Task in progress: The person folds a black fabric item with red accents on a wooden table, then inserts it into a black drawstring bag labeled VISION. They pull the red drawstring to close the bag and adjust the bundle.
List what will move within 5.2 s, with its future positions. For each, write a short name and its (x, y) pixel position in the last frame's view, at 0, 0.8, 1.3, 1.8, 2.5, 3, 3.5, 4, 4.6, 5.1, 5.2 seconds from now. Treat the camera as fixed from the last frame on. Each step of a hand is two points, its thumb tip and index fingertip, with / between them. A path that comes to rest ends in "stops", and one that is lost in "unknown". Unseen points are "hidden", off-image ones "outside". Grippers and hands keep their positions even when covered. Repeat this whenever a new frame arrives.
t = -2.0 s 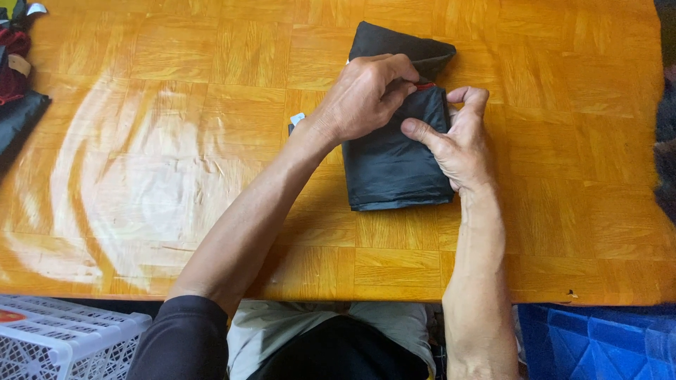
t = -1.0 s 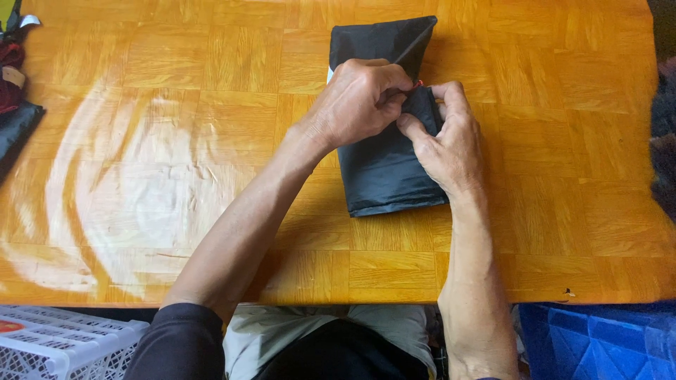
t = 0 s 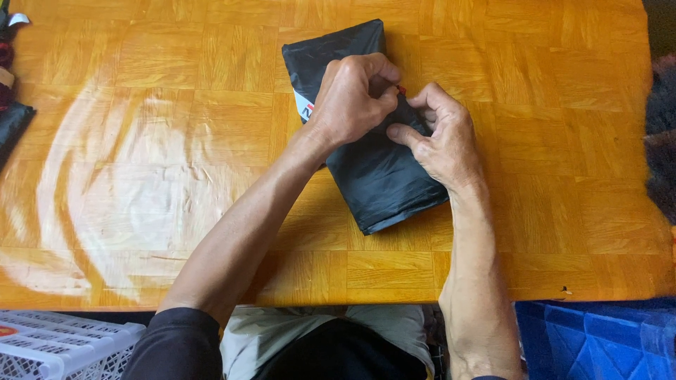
folded black fabric bundle: (382, 169) (377, 179) (381, 162) (386, 128) (383, 153) (379, 159) (377, 162) (372, 166) (371, 169) hidden hidden
black VISION pouch with red trim: (336, 65) (325, 76) (368, 50) (403, 32) (413, 54) (415, 60) (411, 57) (408, 68) (403, 64) (386, 66) (386, 68)
left hand: (387, 94)/(397, 84) (390, 111)/(394, 104) (420, 105)/(424, 85) (361, 79)/(363, 61) (367, 134)/(366, 105) (363, 151)/(370, 110) (372, 131)/(367, 83) (363, 152)/(366, 112) (381, 121)/(355, 94) (351, 126)/(343, 99) (351, 135)/(345, 108)
right hand: (387, 133)/(410, 113) (381, 134)/(399, 115) (391, 111)/(431, 84) (416, 95)/(469, 59) (418, 129)/(436, 114) (414, 145)/(425, 122) (401, 140)/(418, 97) (390, 153)/(404, 118) (396, 114)/(418, 85) (382, 118)/(411, 77) (382, 119)/(408, 81)

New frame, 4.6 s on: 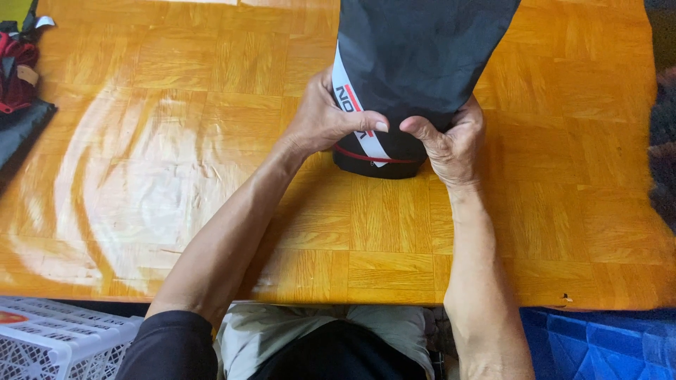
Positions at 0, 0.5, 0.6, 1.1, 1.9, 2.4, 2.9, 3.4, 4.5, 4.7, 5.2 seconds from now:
black VISION pouch with red trim: (412, 72) (396, 74) (395, 75) (393, 86) (385, 93) (389, 101) (388, 103) (383, 113) (376, 119) stops
left hand: (389, 126)/(365, 99) (360, 131)/(353, 104) (360, 139)/(355, 113) (362, 142)/(358, 112) (364, 126)/(334, 108) (355, 140)/(353, 115) (373, 128)/(362, 77) (362, 145)/(362, 118) (374, 155)/(347, 69) (358, 138)/(344, 101) (360, 147)/(357, 117)
right hand: (404, 120)/(426, 92) (390, 123)/(419, 85) (390, 125)/(416, 89) (388, 136)/(400, 116) (410, 118)/(415, 86) (392, 148)/(411, 117) (381, 124)/(420, 87) (373, 137)/(415, 98) (367, 143)/(414, 85) (367, 142)/(404, 104) (374, 148)/(406, 116)

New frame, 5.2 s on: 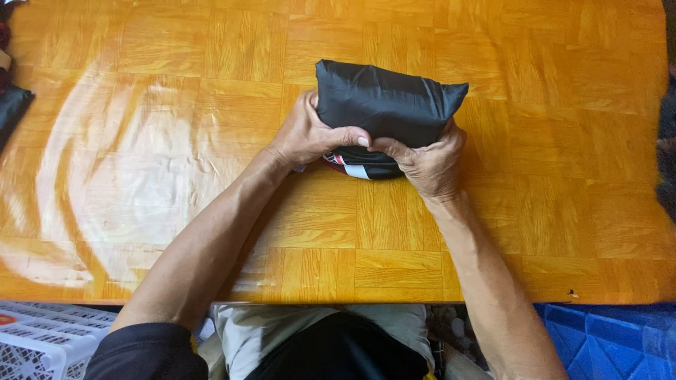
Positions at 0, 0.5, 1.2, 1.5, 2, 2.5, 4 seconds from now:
black VISION pouch with red trim: (384, 116) (384, 94) (384, 85) (387, 75) (386, 85) (398, 85) (411, 109)
left hand: (368, 142)/(365, 109) (362, 86)/(334, 54) (347, 131)/(336, 90) (326, 119)/(329, 111) (333, 121)/(340, 117) (336, 109)/(345, 107) (381, 147)/(380, 148)
right hand: (382, 142)/(417, 108) (408, 95)/(450, 64) (376, 135)/(413, 121) (426, 139)/(424, 127) (428, 151)/(413, 130) (427, 140)/(429, 144) (401, 85)/(416, 52)

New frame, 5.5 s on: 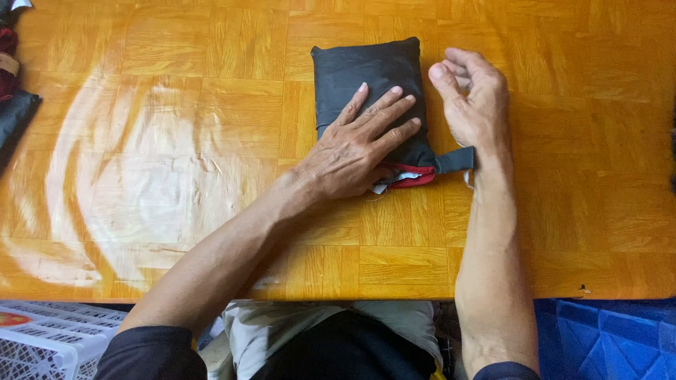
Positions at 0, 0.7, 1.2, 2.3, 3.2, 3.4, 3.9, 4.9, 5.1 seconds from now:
black VISION pouch with red trim: (372, 111) (372, 116) (377, 134) (391, 122) (370, 125) (370, 125) (366, 134) (358, 129) (359, 124)
left hand: (386, 174)/(417, 123) (396, 153)/(395, 154) (410, 174)/(403, 184) (354, 166)/(385, 150) (367, 89)/(358, 81) (367, 93)/(361, 87) (344, 73)/(337, 75) (358, 91)/(337, 48) (360, 88)/(360, 61)
right hand: (436, 68)/(445, 52) (410, 73)/(397, 64) (364, 90)/(390, 74) (385, 82)/(380, 50) (390, 82)/(393, 68) (380, 84)/(390, 77) (378, 72)/(389, 73) (356, 128)/(401, 44) (384, 79)/(422, 49)

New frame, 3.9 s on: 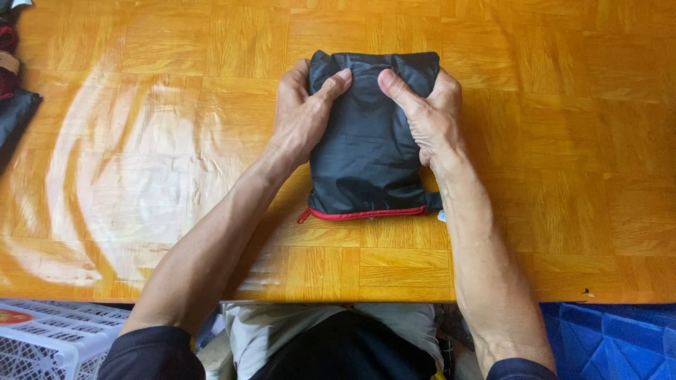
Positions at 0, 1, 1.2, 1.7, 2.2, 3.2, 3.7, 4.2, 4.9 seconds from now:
black VISION pouch with red trim: (370, 135) (361, 129) (363, 125) (365, 123) (363, 126) (356, 90) (356, 97) (356, 104) (354, 119)
left hand: (347, 73)/(340, 75) (362, 91)/(341, 47) (363, 88)/(364, 61) (361, 90)/(348, 38) (371, 105)/(362, 58) (365, 128)/(365, 132) (384, 160)/(357, 133) (364, 127)/(359, 69) (375, 116)/(380, 96)
right hand: (382, 73)/(394, 72) (359, 129)/(406, 43) (388, 79)/(427, 49) (382, 65)/(437, 35) (363, 104)/(376, 63) (364, 107)/(363, 85) (365, 120)/(360, 105) (371, 94)/(391, 52) (425, 58)/(378, 71)

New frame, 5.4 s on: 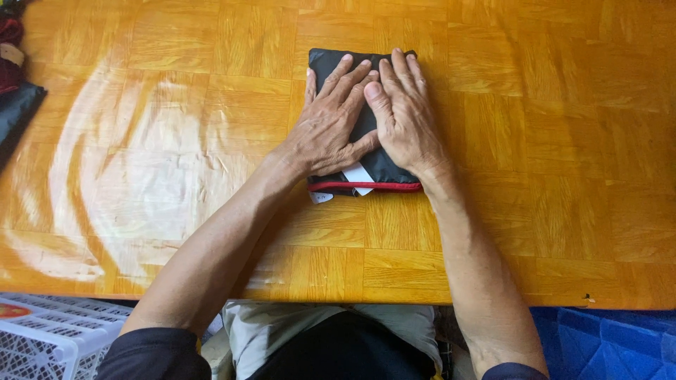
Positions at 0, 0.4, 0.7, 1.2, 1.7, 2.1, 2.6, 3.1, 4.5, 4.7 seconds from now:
black VISION pouch with red trim: (363, 121) (362, 122) (363, 123) (374, 118) (369, 119) (366, 117) (362, 101) (362, 95) stops
left hand: (385, 134)/(376, 76) (366, 94)/(337, 54) (375, 101)/(301, 46) (379, 102)/(379, 56) (376, 107)/(375, 64) (368, 104)/(368, 59) (364, 106)/(342, 104) (349, 137)/(352, 137) (340, 54)/(312, 51) (300, 36)/(326, 92)
right hand: (373, 89)/(383, 62) (371, 86)/(381, 62) (407, 79)/(409, 76) (395, 75)/(419, 36) (374, 92)/(380, 54) (356, 165)/(356, 112) (358, 141)/(367, 129) (367, 152)/(368, 132) (393, 110)/(394, 95) (407, 87)/(407, 63)

